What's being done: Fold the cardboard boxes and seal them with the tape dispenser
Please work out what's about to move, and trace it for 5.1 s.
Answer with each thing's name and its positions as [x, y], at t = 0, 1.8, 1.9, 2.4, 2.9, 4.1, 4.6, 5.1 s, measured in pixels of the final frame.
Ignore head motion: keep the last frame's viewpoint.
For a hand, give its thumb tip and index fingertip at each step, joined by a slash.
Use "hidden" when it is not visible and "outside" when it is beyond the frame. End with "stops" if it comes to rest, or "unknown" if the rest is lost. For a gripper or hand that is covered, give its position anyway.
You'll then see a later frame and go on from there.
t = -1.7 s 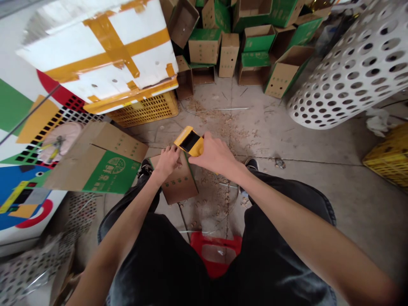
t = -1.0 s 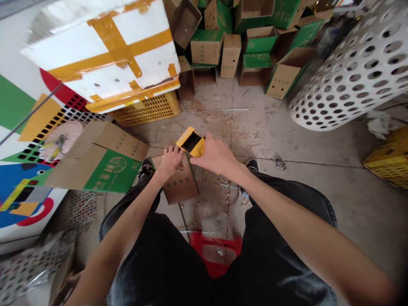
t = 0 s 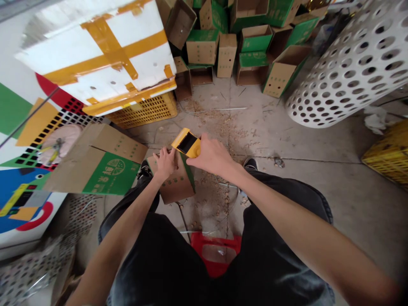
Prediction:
small brown and green cardboard box: [174, 178] hidden [186, 192] [188, 204] [189, 206] [197, 202] [197, 203] [201, 209]

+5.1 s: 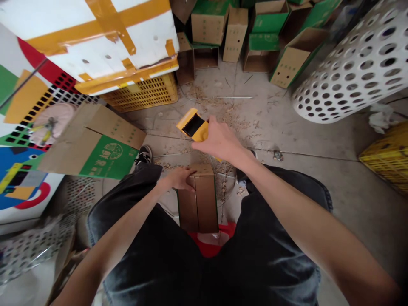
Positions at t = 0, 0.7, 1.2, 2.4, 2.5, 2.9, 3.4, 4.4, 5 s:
small brown and green cardboard box: [201, 196] [207, 205] [204, 204] stops

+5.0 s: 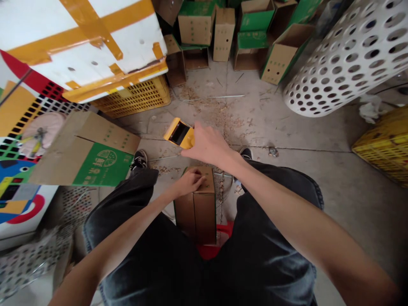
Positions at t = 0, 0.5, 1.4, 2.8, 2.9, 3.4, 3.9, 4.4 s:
left hand: [204, 177]/[202, 182] [205, 182]/[208, 181] [208, 171]/[206, 174] unknown

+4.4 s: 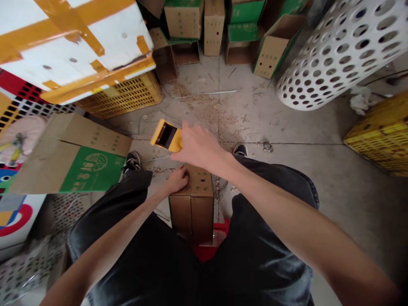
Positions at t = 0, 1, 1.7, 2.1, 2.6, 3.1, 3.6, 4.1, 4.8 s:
left hand: [185, 176]/[189, 175] [188, 179]/[195, 180] [187, 180]/[195, 184] [187, 182]/[193, 188] [186, 180]/[197, 179] [187, 180]/[196, 183] [188, 185]/[197, 189] [193, 187]/[200, 184] [191, 190]/[198, 195]

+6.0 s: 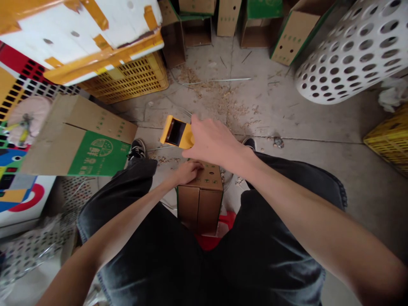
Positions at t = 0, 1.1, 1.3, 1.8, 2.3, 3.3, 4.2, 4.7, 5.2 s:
yellow tape dispenser: [177, 133] [177, 136] [178, 135] [178, 136] [178, 136] [178, 138] stops
left hand: [196, 169]/[204, 169] [200, 171]/[207, 174] [200, 172]/[207, 175] [200, 173]/[207, 178] [198, 174]/[208, 176] [199, 174]/[207, 177] [198, 174]/[205, 174] [200, 177]/[206, 179] [205, 180]/[210, 174]

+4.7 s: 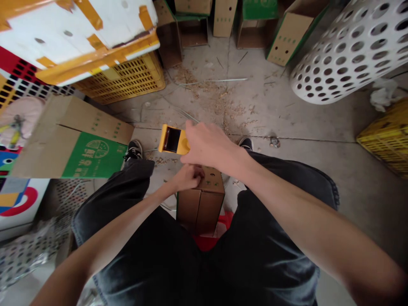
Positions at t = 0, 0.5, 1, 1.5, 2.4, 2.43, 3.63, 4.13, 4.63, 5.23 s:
yellow tape dispenser: [173, 140] [174, 142] [174, 142] [173, 144] [174, 146] [174, 146] [174, 148] [175, 147] [172, 135] [183, 113]
left hand: [197, 178]/[203, 179] [202, 181]/[207, 174] [210, 194]/[209, 182] [210, 194]/[208, 186] [210, 194]/[208, 192] [210, 194]/[209, 192] [208, 190]/[206, 177] [197, 171]/[201, 170] unknown
right hand: [189, 154]/[189, 133] [189, 154]/[188, 134] [188, 156]/[188, 134] [188, 156]/[187, 135] [189, 157]/[188, 138] [189, 157]/[188, 138] [189, 159]/[187, 139] [192, 158]/[188, 139] [181, 153]/[186, 139] [176, 123]/[178, 127]

